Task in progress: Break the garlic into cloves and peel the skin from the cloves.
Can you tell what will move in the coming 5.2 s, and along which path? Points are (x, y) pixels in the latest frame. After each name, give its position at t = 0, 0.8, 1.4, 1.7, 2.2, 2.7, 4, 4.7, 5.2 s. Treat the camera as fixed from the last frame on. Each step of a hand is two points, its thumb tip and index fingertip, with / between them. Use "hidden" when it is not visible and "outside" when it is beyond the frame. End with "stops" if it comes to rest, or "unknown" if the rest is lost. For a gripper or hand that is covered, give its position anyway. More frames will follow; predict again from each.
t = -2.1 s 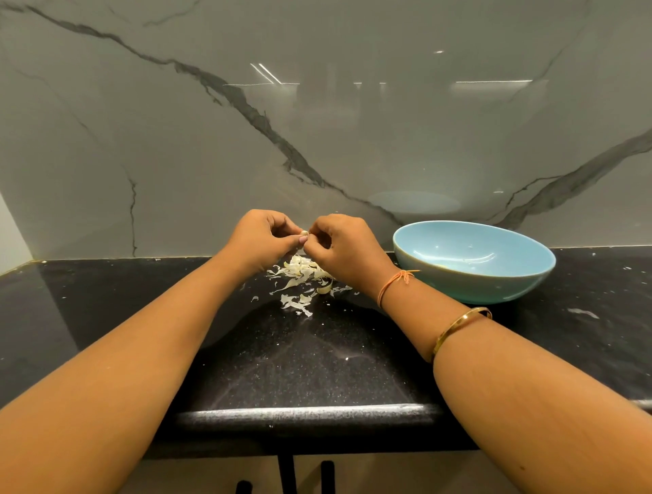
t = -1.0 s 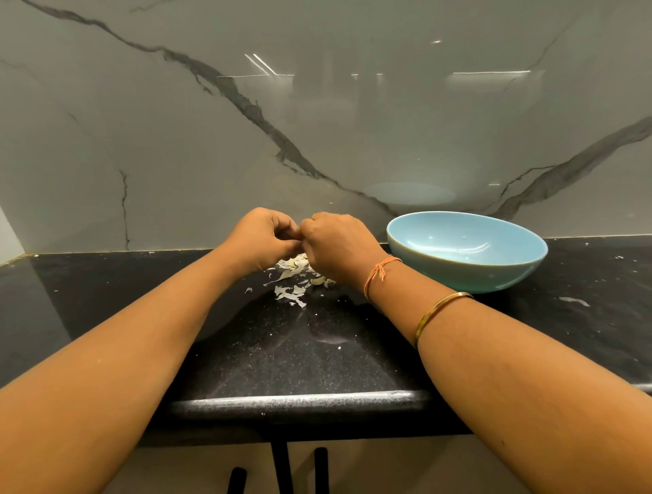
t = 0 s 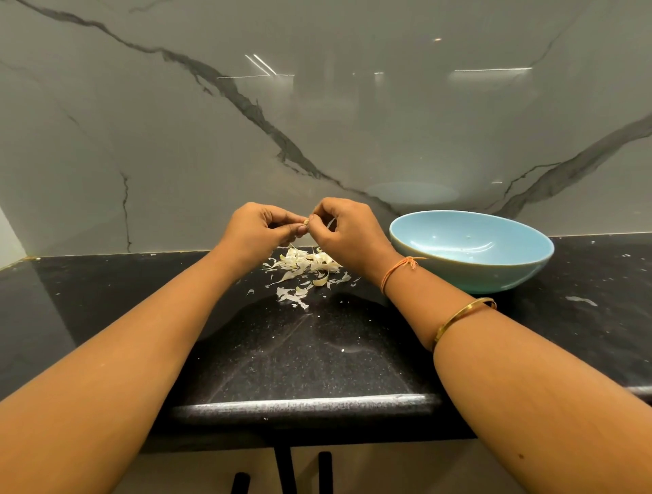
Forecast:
small garlic clove: (306, 221) (306, 217) (299, 215) (302, 218) (303, 219) (303, 206) (293, 201) (308, 206) (306, 212)
left hand: (303, 226)/(309, 218) (307, 227)/(306, 217) (301, 221)/(298, 215) (303, 223)/(299, 217) (306, 225)/(301, 218) (300, 215)/(302, 208) (291, 210)/(298, 204) (301, 214)/(304, 209) (304, 214)/(307, 213)
right hand: (310, 214)/(314, 225) (320, 212)/(324, 222) (308, 215)/(305, 222) (308, 215)/(305, 222) (311, 216)/(308, 224) (319, 220)/(318, 229) (312, 215)/(305, 214) stops

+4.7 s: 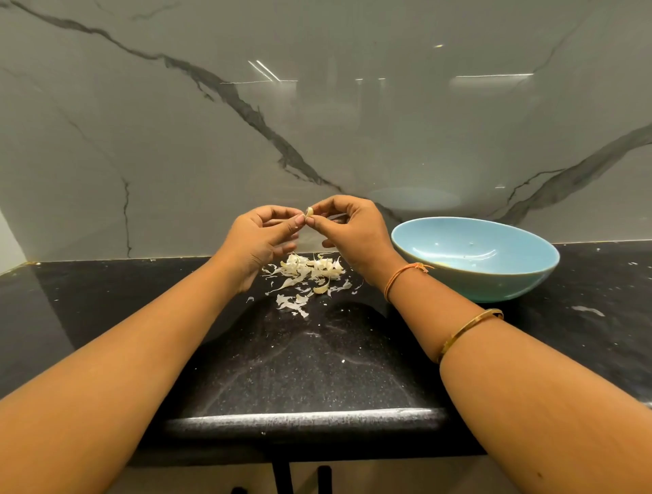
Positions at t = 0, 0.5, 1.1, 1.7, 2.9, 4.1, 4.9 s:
left hand: (302, 220)/(304, 216) (304, 221)/(307, 219) (299, 218)/(303, 221) (304, 222)/(304, 227) (305, 222)/(307, 222) (291, 217)/(291, 214) (301, 217)/(304, 217)
right hand: (306, 216)/(307, 215) (306, 219)/(307, 218) (306, 220)/(306, 216) (307, 222)/(304, 228) (314, 215)/(311, 222) (306, 229)/(304, 221) (307, 221)/(311, 232)

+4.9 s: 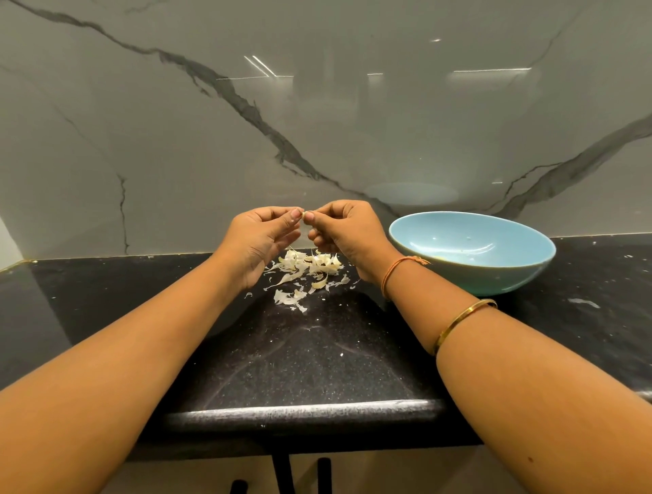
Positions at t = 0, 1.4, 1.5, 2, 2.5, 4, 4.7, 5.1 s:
small garlic clove: (319, 283) (319, 283) (319, 283) (322, 283) (313, 229) (308, 217) (306, 206) (310, 208)
left hand: (298, 212)/(301, 212) (321, 238)/(321, 239) (328, 249)/(327, 250) (329, 289)/(326, 283) (311, 233)/(316, 226) (314, 222)/(315, 214) (306, 212)/(310, 201) (310, 213)/(314, 204)
right hand: (304, 216)/(308, 227) (376, 185)/(368, 182) (400, 193)/(395, 189) (395, 196)/(395, 198) (310, 209)/(314, 218) (310, 212)/(313, 216) (317, 197)/(306, 207) (314, 197)/(313, 207)

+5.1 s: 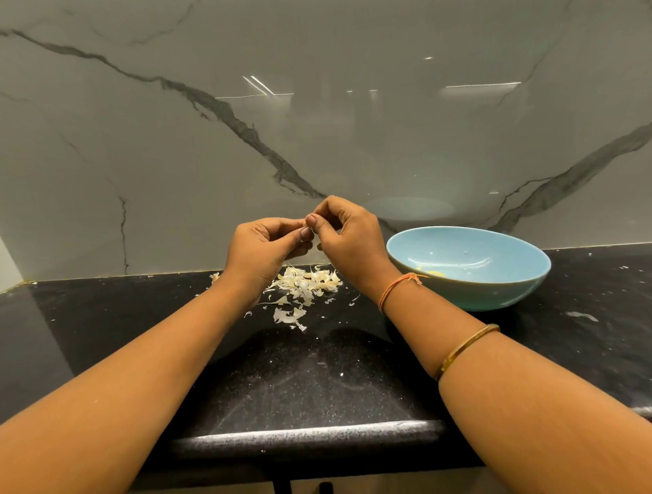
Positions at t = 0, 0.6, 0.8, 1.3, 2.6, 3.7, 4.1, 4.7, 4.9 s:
left hand: (308, 231)/(312, 222) (294, 224)/(303, 215) (294, 228)/(302, 210) (300, 231)/(302, 221) (292, 224)/(299, 221) (295, 227)/(300, 221) (292, 228)/(296, 222) (296, 231)/(300, 230) (293, 227)/(300, 226)
right hand: (312, 215)/(311, 225) (321, 225)/(321, 230) (328, 231)/(314, 227) (306, 227)/(303, 227) (302, 231)/(302, 237) (309, 225)/(309, 235) (320, 246)/(313, 241) (304, 236)/(304, 238) (307, 233)/(303, 234)

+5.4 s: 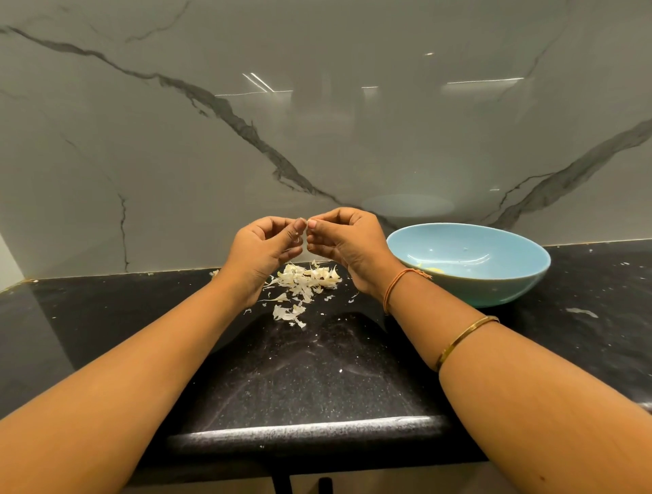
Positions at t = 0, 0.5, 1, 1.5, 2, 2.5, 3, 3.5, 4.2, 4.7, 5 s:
small garlic clove: (307, 223) (306, 225) (297, 227) (303, 221) (297, 227) (306, 227) (306, 228) (307, 236) hidden hidden hidden
left hand: (302, 221)/(302, 226) (296, 221)/(303, 227) (291, 221)/(295, 233) (295, 220)/(301, 222) (292, 229)/(298, 228) (296, 231)/(301, 229) (279, 223)/(287, 234) (276, 237)/(294, 232) (292, 234)/(298, 229) (297, 256)/(305, 249) (292, 253)/(305, 246)
right hand: (309, 226)/(308, 227) (309, 231)/(304, 228) (297, 235)/(302, 235) (308, 217)/(307, 220) (300, 231)/(300, 230) (310, 229)/(303, 229) (304, 241)/(302, 223) (306, 245)/(300, 230) (363, 200)/(359, 200) (406, 230)/(406, 231) (393, 217)/(388, 211)

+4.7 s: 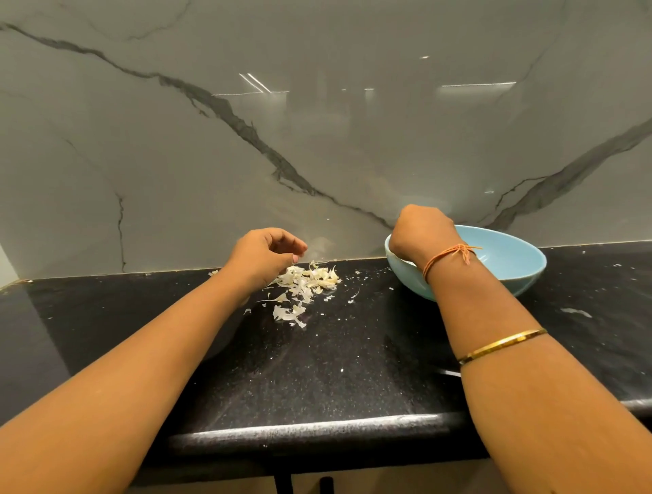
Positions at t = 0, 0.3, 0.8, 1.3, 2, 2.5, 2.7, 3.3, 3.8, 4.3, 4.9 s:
left hand: (296, 257)/(305, 249) (292, 254)/(304, 246) (286, 249)/(304, 245) (296, 250)/(305, 242) (305, 247)/(308, 241) (298, 239)/(298, 229) (299, 239)/(300, 229) (307, 246)/(304, 229) (308, 242)/(304, 232) (309, 245)/(306, 233) (305, 240)/(305, 234)
right hand: (405, 231)/(404, 232) (392, 219)/(387, 212) (325, 262)/(320, 263) (320, 267)/(310, 263) (313, 242)/(310, 242) (321, 241)/(317, 246) (318, 236)/(315, 245) (316, 230)/(314, 228) (315, 233)/(307, 220) (308, 238)/(304, 242) (302, 228)/(302, 237)

